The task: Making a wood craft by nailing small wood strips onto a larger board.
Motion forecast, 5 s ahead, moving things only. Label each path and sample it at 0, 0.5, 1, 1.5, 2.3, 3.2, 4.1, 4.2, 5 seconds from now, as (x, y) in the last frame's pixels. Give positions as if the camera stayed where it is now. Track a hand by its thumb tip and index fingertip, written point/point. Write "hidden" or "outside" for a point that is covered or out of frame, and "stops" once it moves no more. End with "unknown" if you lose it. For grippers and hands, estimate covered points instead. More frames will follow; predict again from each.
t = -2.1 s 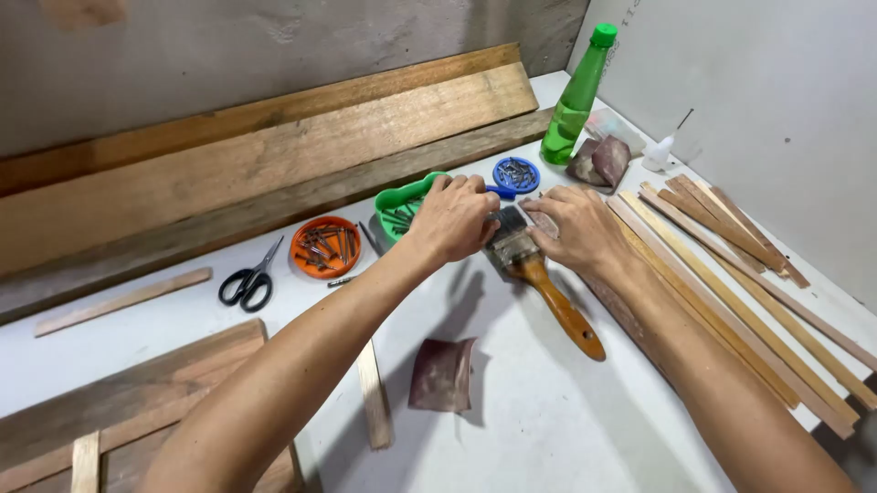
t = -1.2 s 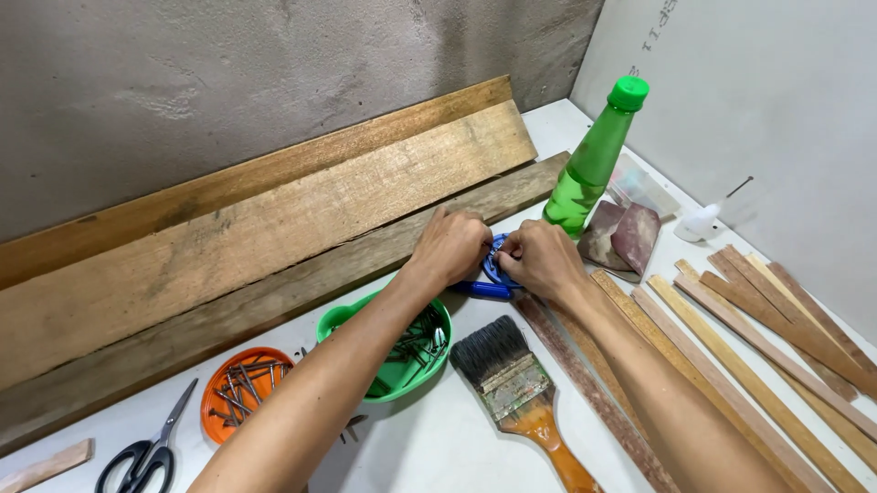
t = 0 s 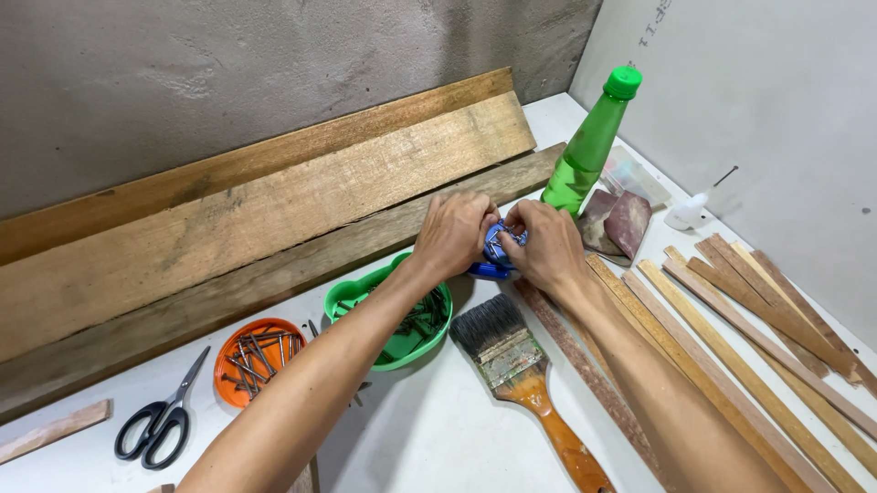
small metal nail: (502, 227) (507, 275) outside outside outside outside outside outside outside
left hand: (495, 218)/(489, 217) (497, 266)/(506, 259) (442, 492)/(454, 471) outside outside outside outside outside outside
right hand: (499, 236)/(514, 230) (513, 284)/(523, 283) outside outside outside outside outside outside outside

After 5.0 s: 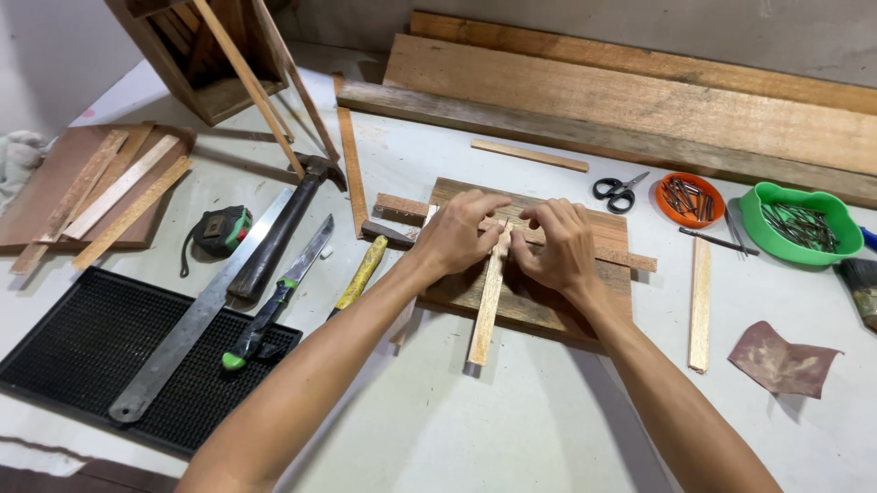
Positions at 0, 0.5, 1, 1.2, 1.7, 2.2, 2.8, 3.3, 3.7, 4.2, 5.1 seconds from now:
yellow-handled hammer: (360, 275) (360, 275) (336, 299) (335, 294) (433, 246) (437, 236) (437, 234) (450, 236) (458, 210) (456, 216) (456, 217)
left hand: (500, 227)/(508, 200) (348, 249)/(347, 237) (352, 283)/(341, 277) (343, 281)/(339, 275) (431, 250)/(425, 243) (436, 243)/(441, 239) (442, 241)/(471, 198) (459, 245)/(490, 206) (463, 227)/(490, 175) stops
right hand: (516, 233)/(525, 220) (373, 242)/(360, 215) (383, 229)/(356, 218) (387, 229)/(361, 217) (489, 218)/(474, 205) (517, 233)/(520, 186) (490, 243)/(505, 228) stops

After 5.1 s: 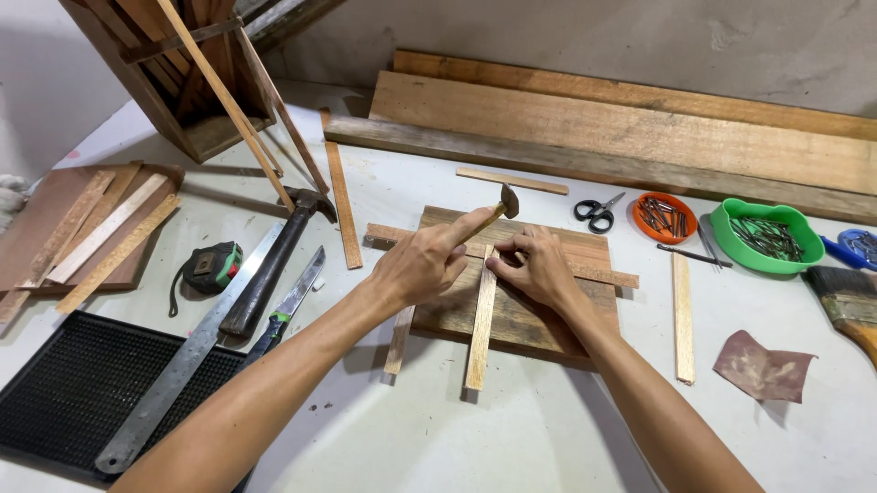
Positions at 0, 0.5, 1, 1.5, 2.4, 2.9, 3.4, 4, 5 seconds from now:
yellow-handled hammer: (452, 242) (445, 262) (455, 245) (447, 261) (447, 265) (457, 238) (448, 267) (370, 291) (326, 360)
left hand: (461, 251)/(489, 202) (455, 272)/(485, 231) (463, 257)/(493, 211) (458, 267)/(485, 229) (455, 274)/(484, 230) (470, 246)/(491, 195) (456, 277)/(486, 238) (389, 284)/(388, 266) (363, 334)/(350, 324)
right hand: (488, 265)/(500, 251) (487, 264)/(504, 255) (489, 267)/(501, 254) (489, 265)/(506, 256) (491, 267)/(504, 256) (492, 266)/(503, 254) (491, 268)/(507, 258) (447, 256)/(435, 231) (384, 292)/(392, 279)

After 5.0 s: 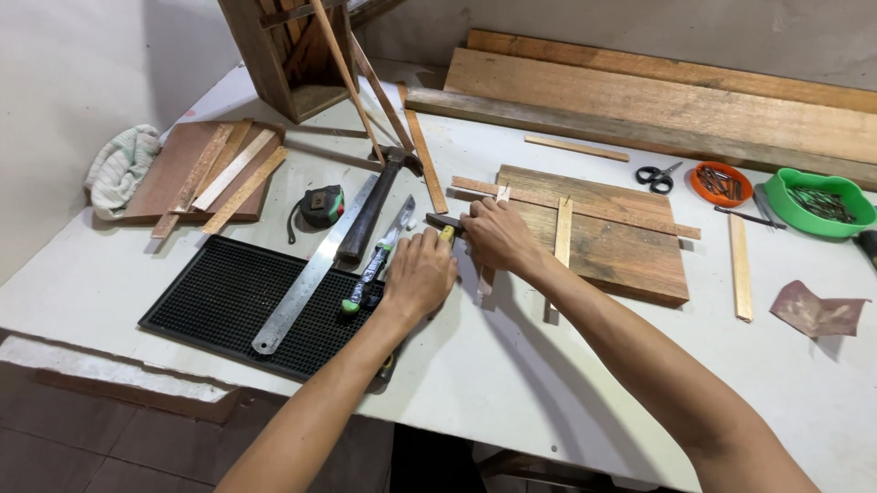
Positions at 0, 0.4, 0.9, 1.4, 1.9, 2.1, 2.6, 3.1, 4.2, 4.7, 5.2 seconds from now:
yellow-handled hammer: (425, 278) (445, 265) stops
short light wood strip: (577, 148) (577, 148) (577, 148) (577, 148) (577, 148) (577, 148) (577, 148) (588, 155) (595, 150) (621, 195) (734, 237)
long reddish wood strip with crosspieces: (575, 208) (575, 208) (579, 215) (575, 210) (577, 205) (577, 207) (554, 205) stops
left hand: (452, 264)/(440, 256) (499, 260)/(494, 241) (540, 214)/(544, 208) (535, 206)/(536, 213) (539, 203)/(544, 199) (545, 203)/(546, 200) (552, 190)/(559, 185) (565, 154)/(563, 148) (573, 140)/(570, 141) (605, 176)/(600, 180) (684, 224)/(679, 226)
right hand: (466, 235)/(472, 225) (547, 229)/(552, 223) (593, 223)/(595, 210) (585, 216)/(589, 210) (588, 211)/(593, 204) (587, 213)/(591, 205) (594, 215)/(602, 199) (609, 171)/(612, 151) (626, 154)/(619, 147) (656, 211)/(651, 193) (786, 250)/(820, 231)

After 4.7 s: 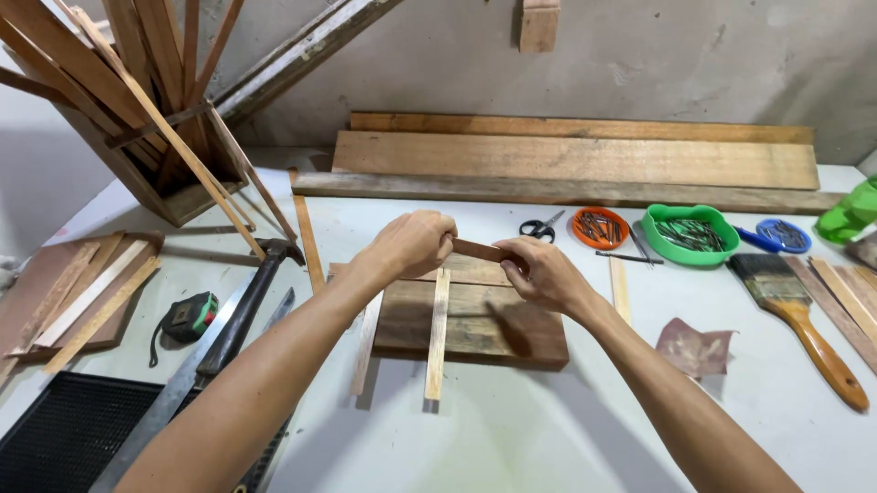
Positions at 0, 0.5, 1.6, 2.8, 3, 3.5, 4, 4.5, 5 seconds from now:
short light wood strip: (477, 251) (584, 282) (499, 301) (494, 328) (469, 322) (486, 337) (496, 329) stops
left hand: (445, 240)/(445, 242) (522, 279)/(523, 279) (450, 264)/(480, 294) (496, 287)/(488, 267) (470, 280)/(460, 263) (490, 294)/(477, 271) (503, 291)/(488, 268) (503, 293)/(493, 283) (502, 307)/(492, 281)
right hand: (504, 265)/(498, 246) (618, 291)/(645, 266) (537, 320)/(532, 300) (526, 336)/(524, 338) (536, 323)/(535, 321) (515, 310)/(519, 274) (519, 303)/(511, 272) (508, 322)/(516, 275) (505, 335)/(513, 283)

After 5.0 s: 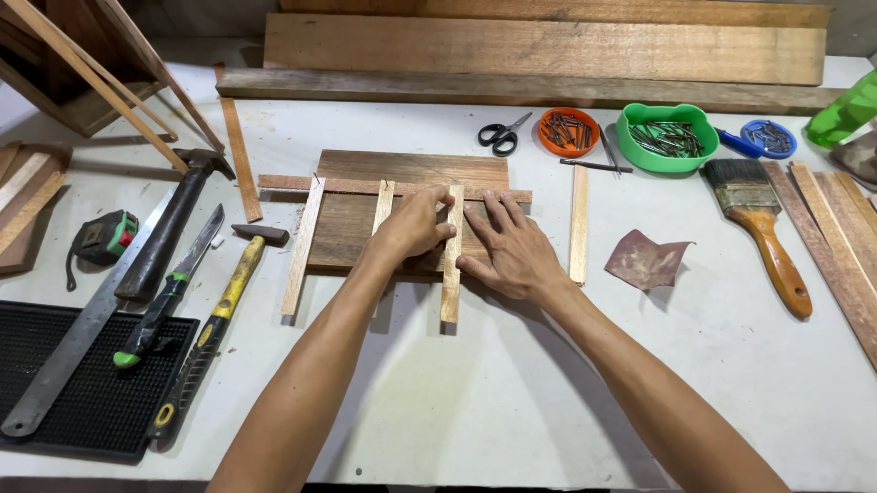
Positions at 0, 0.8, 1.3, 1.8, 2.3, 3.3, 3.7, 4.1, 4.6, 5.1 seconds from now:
short light wood strip: (452, 253) (448, 257) (448, 257) (431, 225) stops
small metal nail: hidden hidden hidden hidden hidden hidden hidden (776, 97) (782, 104) (716, 154)
left hand: (457, 231)/(449, 204) (450, 235)/(445, 224) (450, 223)/(438, 219) (569, 232)/(566, 205) (698, 251)/(693, 232) (755, 105)/(753, 115) (739, 114)/(744, 121) (775, 90)/(775, 88) (783, 86)/(782, 88) (713, 147)/(704, 145)
right hand: (456, 260)/(469, 206) (447, 272)/(458, 210) (462, 257)/(477, 204) (625, 249)/(635, 218) (753, 260)/(770, 239) (780, 128)/(781, 129) (764, 124)/(768, 129) (781, 99)/(783, 100) (783, 114)/(794, 106) (722, 162)/(739, 162)

